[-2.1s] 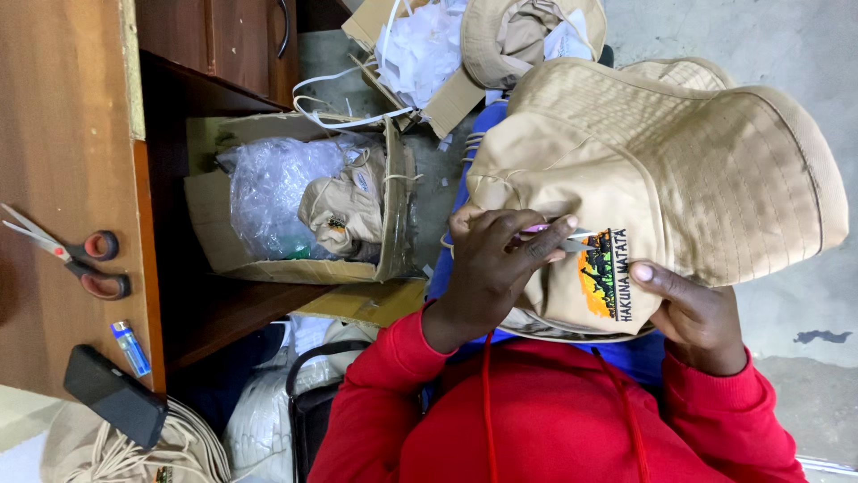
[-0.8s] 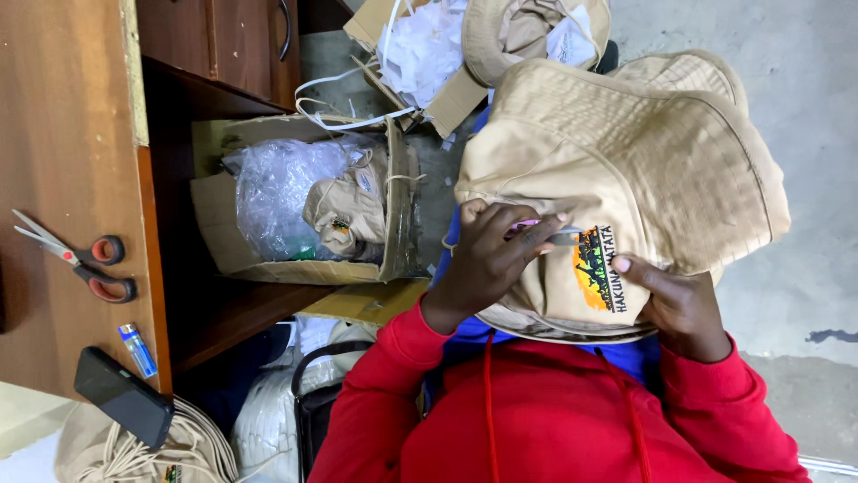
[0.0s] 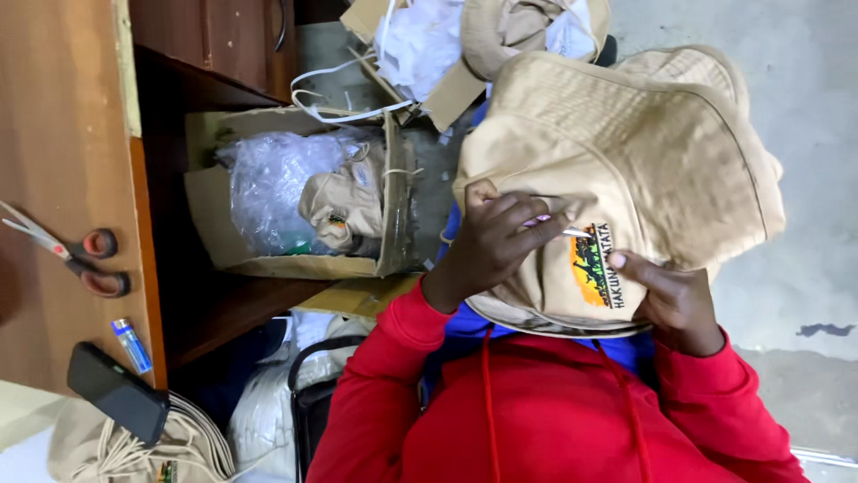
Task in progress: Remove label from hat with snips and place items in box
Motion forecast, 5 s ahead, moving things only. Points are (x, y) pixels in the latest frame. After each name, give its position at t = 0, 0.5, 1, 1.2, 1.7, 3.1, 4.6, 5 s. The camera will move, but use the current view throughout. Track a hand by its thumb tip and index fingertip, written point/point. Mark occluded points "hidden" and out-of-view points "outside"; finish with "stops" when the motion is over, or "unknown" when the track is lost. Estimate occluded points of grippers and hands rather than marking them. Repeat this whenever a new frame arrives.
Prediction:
left hand: (546, 227)/(569, 222) (558, 227)/(578, 211) (549, 226)/(571, 210) (551, 230)/(576, 215) (549, 228)/(571, 204) (554, 236)/(577, 216) (551, 218)/(580, 204) (559, 215)/(585, 204)
right hand: (641, 270)/(619, 259) (613, 277)/(617, 255) (617, 279)/(615, 256) (615, 280)/(617, 257) (619, 259)/(616, 242) (615, 278)/(617, 252) (615, 279)/(611, 254) (605, 259)/(602, 214)

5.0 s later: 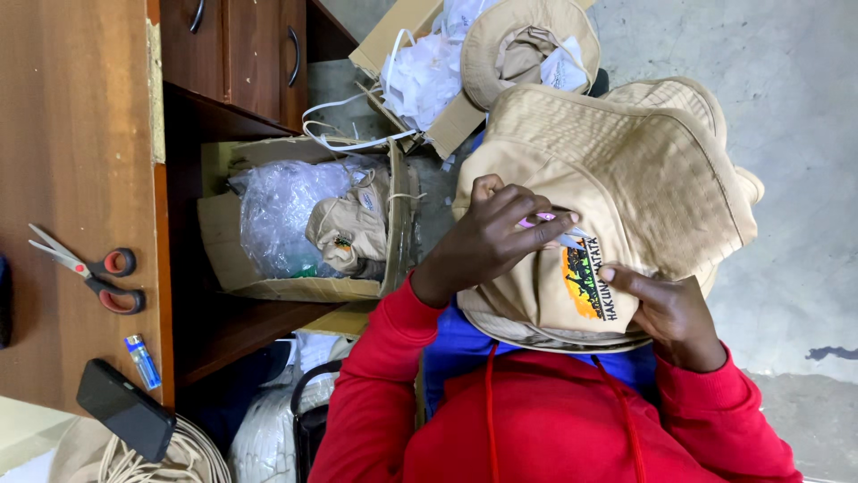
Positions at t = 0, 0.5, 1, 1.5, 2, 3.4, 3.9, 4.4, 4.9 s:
beige bucket hat with Hakuna Matata logo: (602, 201) (603, 197) (603, 198) (606, 197) (609, 199) (604, 203) (613, 202) (611, 204) (618, 214)
pink thread snips: (552, 225) (548, 222) (548, 221) (546, 227) (552, 237) (548, 238) (546, 244) (563, 271) (577, 271)
left hand: (553, 230)/(575, 219) (545, 222)/(579, 219) (549, 222)/(575, 219) (551, 236)/(570, 216) (555, 248)/(574, 227) (554, 249)/(572, 232) (556, 259)/(564, 229) (580, 285)/(565, 253) (589, 284)/(573, 256)
right hand: (599, 273)/(595, 231) (603, 272)/(600, 245) (608, 293)/(606, 269) (612, 296)/(612, 268) (608, 267)/(610, 228) (606, 295)/(604, 276) (610, 271)/(612, 236) (612, 296)/(607, 270) (614, 279)/(590, 281)

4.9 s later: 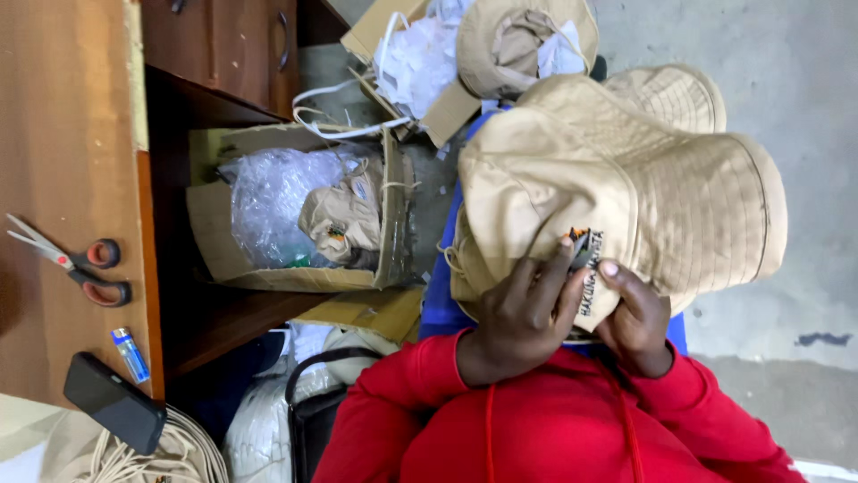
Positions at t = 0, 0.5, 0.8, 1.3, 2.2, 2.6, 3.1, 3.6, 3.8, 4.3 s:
pink thread snips: (574, 260) (574, 259) (574, 259) (572, 257) (556, 262) (567, 246) (563, 256) (572, 256) stops
left hand: (585, 273)/(570, 244) (588, 271)/(572, 241) (586, 273)/(571, 241) (587, 267)/(573, 235) (596, 271)/(565, 219) (571, 236)/(574, 226) (593, 281)/(554, 207) (578, 267)/(574, 225) (577, 261)/(580, 221) (580, 265)/(578, 219)
right hand: (610, 267)/(585, 270) (606, 268)/(582, 269) (605, 268)/(579, 266) (606, 270)/(582, 268) (613, 273)/(585, 267) (610, 269)/(584, 256) (621, 278)/(603, 261) (614, 256)/(583, 242) (609, 259)/(576, 237) (615, 254)/(581, 235)

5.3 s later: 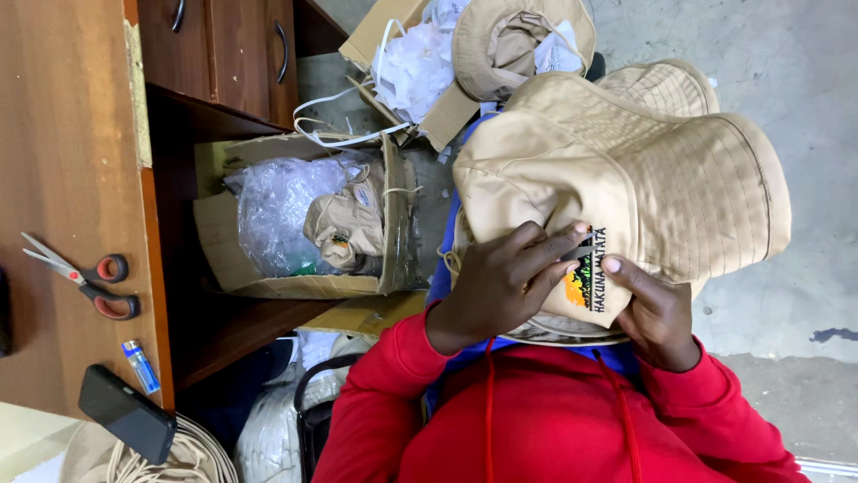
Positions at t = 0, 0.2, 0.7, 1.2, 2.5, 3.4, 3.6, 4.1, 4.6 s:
left hand: (575, 264)/(585, 234) (570, 263)/(584, 236) (573, 265)/(583, 234) (573, 254)/(587, 237) (592, 269)/(606, 237) (585, 269)/(599, 240) stops
right hand: (599, 259)/(585, 229) (606, 253)/(584, 233) (611, 256)/(587, 240) (600, 246)/(582, 227) (620, 250)/(621, 198) (616, 250)/(617, 200) (609, 259)/(621, 207) (619, 253)/(616, 205) (616, 246)/(617, 197)

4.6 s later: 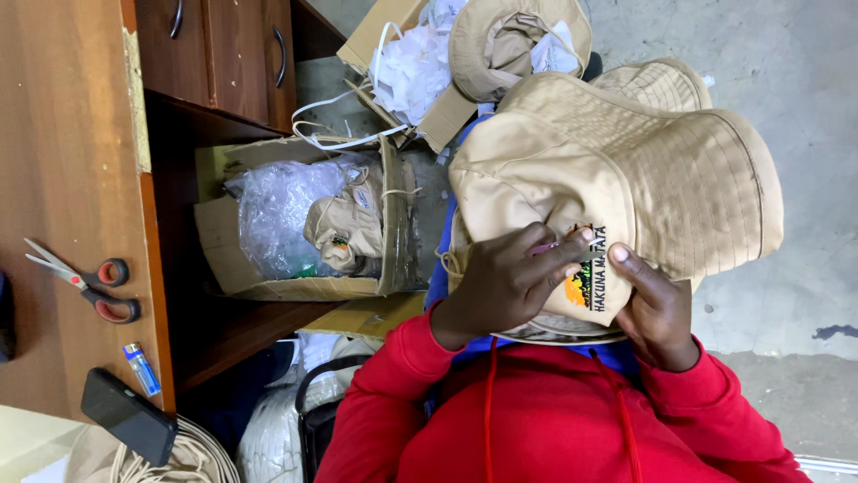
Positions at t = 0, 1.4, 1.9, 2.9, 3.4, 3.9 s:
pink thread snips: (558, 248) (567, 262) (567, 260) (571, 262) (570, 256) (572, 255)
right hand: (611, 246)/(611, 196) (623, 257)/(620, 216) (624, 257)/(623, 215) (622, 255)/(608, 219) (624, 253)/(597, 232) (634, 265)/(605, 252)

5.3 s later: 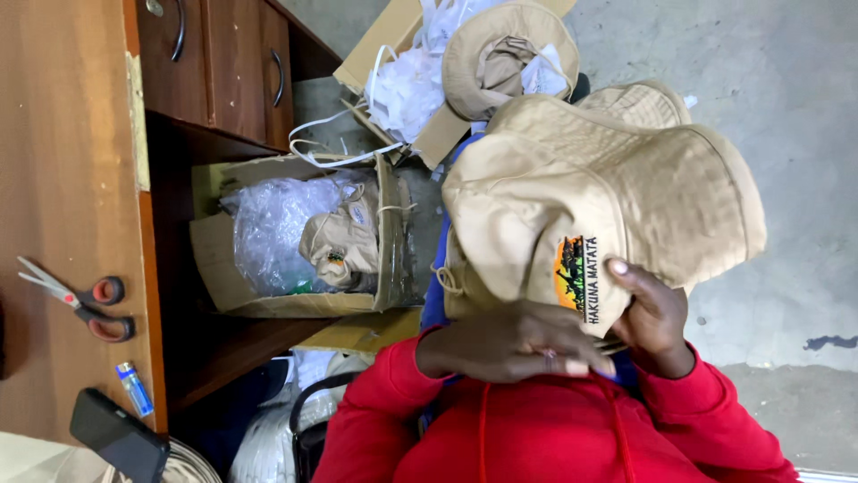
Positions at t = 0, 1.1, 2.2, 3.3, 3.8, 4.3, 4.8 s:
pink thread snips: (570, 356) hidden (573, 285) (571, 283) (571, 275) (579, 276) (578, 277)
left hand: (592, 369)/(608, 373) (600, 311)/(628, 294) (586, 298)/(605, 261) (572, 282)/(596, 263) (574, 284)/(591, 247) (583, 282)/(599, 247) (582, 281)/(601, 250)
right hand: (646, 273)/(621, 263) (650, 255)/(616, 240) (618, 252)/(614, 217) (610, 253)/(611, 213) (610, 250)/(618, 204) (610, 248)/(627, 200) (608, 250)/(618, 207)

